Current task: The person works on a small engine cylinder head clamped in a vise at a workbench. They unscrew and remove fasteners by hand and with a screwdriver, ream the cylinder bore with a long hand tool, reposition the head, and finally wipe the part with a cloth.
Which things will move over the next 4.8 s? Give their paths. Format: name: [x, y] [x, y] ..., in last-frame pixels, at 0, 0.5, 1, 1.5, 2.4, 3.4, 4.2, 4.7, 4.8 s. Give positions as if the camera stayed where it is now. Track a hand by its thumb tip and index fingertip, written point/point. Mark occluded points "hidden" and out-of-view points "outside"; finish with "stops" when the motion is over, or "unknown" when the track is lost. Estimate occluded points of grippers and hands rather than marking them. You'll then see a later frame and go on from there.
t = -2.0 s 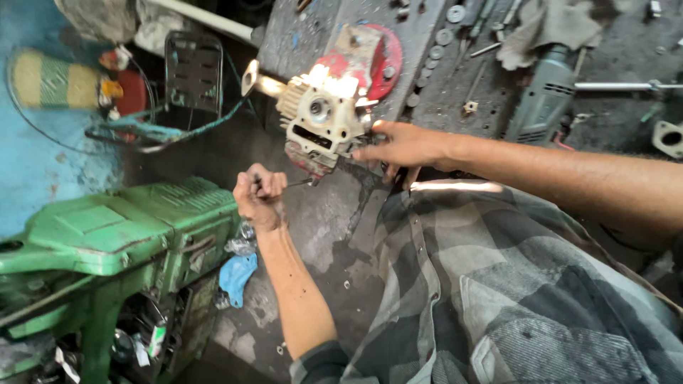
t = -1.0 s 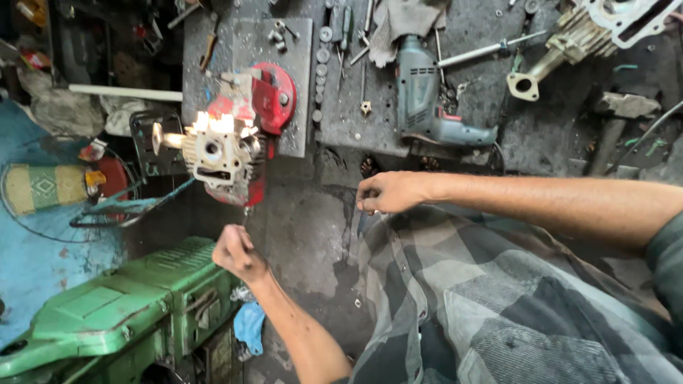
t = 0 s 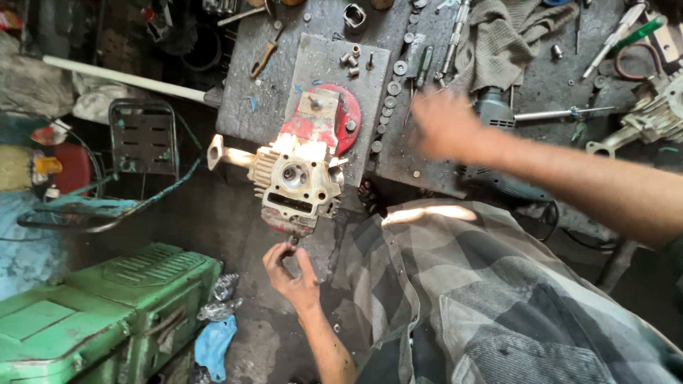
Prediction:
metal T-handle reaming tool: [542, 114] [542, 114] [542, 114] [542, 114] [544, 75] [398, 248] [412, 284] [372, 291] [369, 303]
grey cloth rag: [504, 43] [509, 48] [436, 124] [455, 100] [450, 118] [450, 118] [440, 262] [397, 281] [390, 291]
small blue-grey hex nut: [584, 111] [584, 111] [584, 111] [584, 111] hidden [376, 220] hidden hidden hidden
left hand: [300, 249]/[286, 245] [389, 220]/[388, 208] [386, 159]/[423, 147] [429, 184]/[427, 152] [411, 209]/[424, 203] [396, 258]/[402, 237] [412, 281]/[403, 267] [370, 282]/[364, 266] [364, 296]/[360, 278]
right hand: [418, 141]/[423, 103] [535, 44]/[537, 35] [424, 187]/[426, 130] [464, 128]/[477, 82] [547, 94]/[553, 77] [416, 174]/[406, 143] [455, 242]/[423, 238] [402, 271]/[398, 256] [401, 278]/[394, 262]

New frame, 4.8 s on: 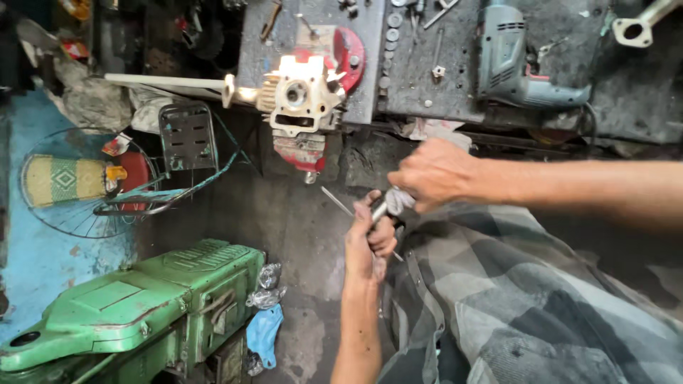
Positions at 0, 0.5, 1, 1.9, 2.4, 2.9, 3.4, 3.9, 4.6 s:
metal T-handle reaming tool: [378, 211] [325, 266] [383, 251] [349, 270] [365, 274] [392, 278] [384, 272] [369, 184] [455, 46]
grey cloth rag: [399, 199] [367, 256] [417, 235] hidden hidden [494, 60] stops
left hand: [374, 208]/[371, 198] [332, 241]/[330, 232] [377, 222]/[379, 237] [330, 230]/[350, 244] [336, 229]/[357, 244] [347, 233]/[366, 250] [332, 233]/[358, 234] [328, 180]/[361, 169] [448, 218]/[445, 172]
right hand: [417, 201]/[409, 186] [372, 275]/[359, 247] [425, 241]/[426, 212] [383, 268]/[386, 264] [392, 279]/[395, 264] [414, 287]/[413, 270] [411, 275]/[416, 253] [416, 192]/[413, 168] [434, 83]/[439, 74]

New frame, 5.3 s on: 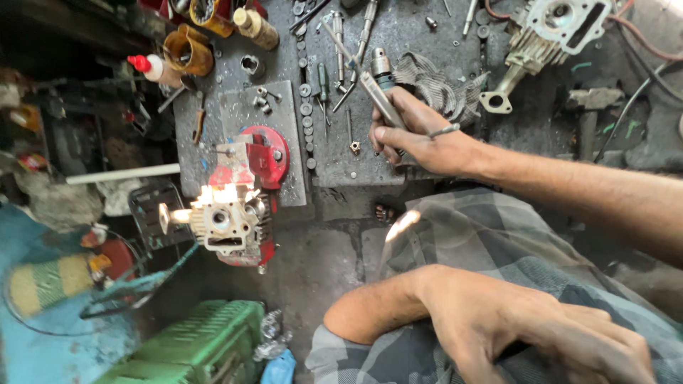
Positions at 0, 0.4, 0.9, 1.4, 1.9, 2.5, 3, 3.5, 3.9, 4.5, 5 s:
metal T-handle reaming tool: [381, 101] [356, 122] [325, 177] [323, 212] [377, 158] [418, 143] [396, 148] [374, 181] [373, 178] [365, 178] [344, 227]
small toothed cutter head: [355, 146] [355, 146] [355, 146] [355, 146] [355, 146] [353, 131] [329, 153] [289, 208] [307, 199] [317, 196] [313, 258]
small blue-grey hex nut: [351, 64] [311, 103] [291, 169] [271, 236] [319, 180] hidden hidden [331, 144] stops
left hand: outside outside outside/[582, 338] [272, 242]/[279, 206] [327, 181]/[321, 174] [361, 136]/[351, 123] [337, 148]/[330, 145] [302, 200]/[304, 183] [320, 191]/[326, 173] [327, 195]/[323, 174] [319, 241]/[311, 234]
right hand: [378, 134]/[377, 122] [361, 153]/[354, 140] [347, 193]/[330, 182] [350, 223]/[328, 220] [396, 176]/[385, 168] [426, 165]/[418, 155] [410, 167]/[399, 159] [392, 192]/[377, 182] [392, 188]/[380, 181] [394, 180]/[384, 190] [385, 222]/[351, 212]

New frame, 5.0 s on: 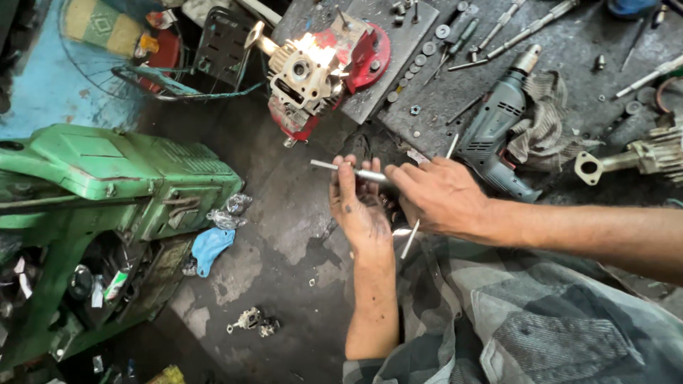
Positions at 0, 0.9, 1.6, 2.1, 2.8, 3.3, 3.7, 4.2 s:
metal T-handle reaming tool: [374, 176] [296, 210] [280, 202] [318, 188] [352, 172] [306, 181] [302, 161] [288, 162]
small toothed cutter head: [347, 171] [239, 206] [222, 198] [262, 180] [306, 161] [253, 178] [256, 157] [243, 163]
left hand: [345, 170]/[342, 162] [237, 208]/[252, 151] [215, 204]/[203, 119] [261, 194]/[223, 126] [311, 172]/[297, 145] [263, 179]/[234, 123] [257, 163]/[211, 84] [226, 145]/[202, 87]
right hand: [406, 199]/[389, 170] [304, 233]/[288, 221] [286, 221]/[277, 215] [328, 207]/[314, 201] [364, 192]/[352, 188] [323, 189]/[303, 182] [315, 176]/[304, 172] [304, 176]/[298, 174]

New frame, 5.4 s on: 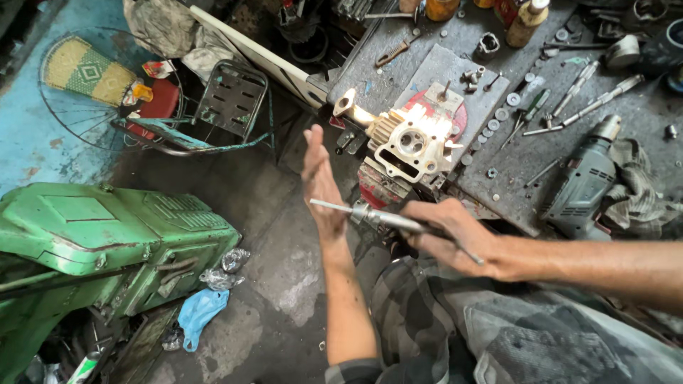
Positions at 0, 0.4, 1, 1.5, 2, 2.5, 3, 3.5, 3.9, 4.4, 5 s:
metal T-handle reaming tool: [395, 221] [389, 221] [384, 227] [414, 241] [456, 263] [477, 168] [444, 149] [428, 151] [421, 152] [429, 149] [435, 171]
small toothed cutter head: [360, 212] [350, 214] [344, 221] [367, 233] [412, 259] hidden hidden hidden hidden hidden hidden
left hand: [356, 224]/[329, 156] [348, 227]/[360, 206] [340, 231]/[323, 201] [366, 247]/[344, 203] [424, 275]/[399, 241] [367, 193]/[352, 171] [386, 152]/[385, 138] [392, 158]/[398, 146] [395, 164]/[398, 162] [382, 162]/[373, 150] [431, 232]/[416, 216]
right hand: [415, 241]/[406, 233] [406, 242]/[399, 238] [403, 253]/[398, 250] [429, 265]/[421, 260] [467, 281]/[454, 272] [467, 185]/[454, 155] [458, 171]/[449, 142] [468, 174]/[439, 163] [436, 179]/[427, 172] [474, 102]/[456, 73] [460, 172]/[453, 157]

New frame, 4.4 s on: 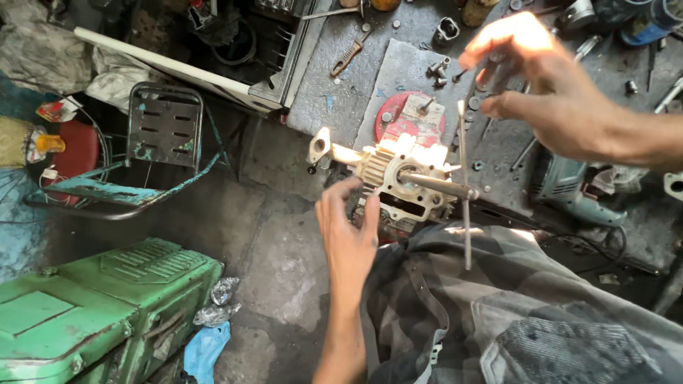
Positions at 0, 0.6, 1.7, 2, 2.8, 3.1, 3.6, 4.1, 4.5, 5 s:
metal T-handle reaming tool: [438, 186] [439, 194] [432, 180] [428, 191] [434, 183] [426, 179] [429, 187] [432, 183] [419, 179] [428, 184]
left hand: [382, 200]/[366, 186] [458, 269]/[434, 249] [462, 227]/[445, 230] [445, 269]/[420, 258] [474, 76]/[452, 71] [456, 206]/[438, 216] [445, 268]/[399, 237] [501, 83]/[476, 53] [453, 224]/[445, 233] [452, 272]/[409, 239]
right hand: [479, 130]/[447, 95] [465, 190]/[451, 173] [474, 174]/[448, 147] [448, 191]/[440, 170] [458, 178]/[449, 225] [509, 193]/[459, 180] [470, 199]/[443, 173] [422, 185]/[426, 206] [502, 211]/[462, 181] [477, 196]/[461, 179]

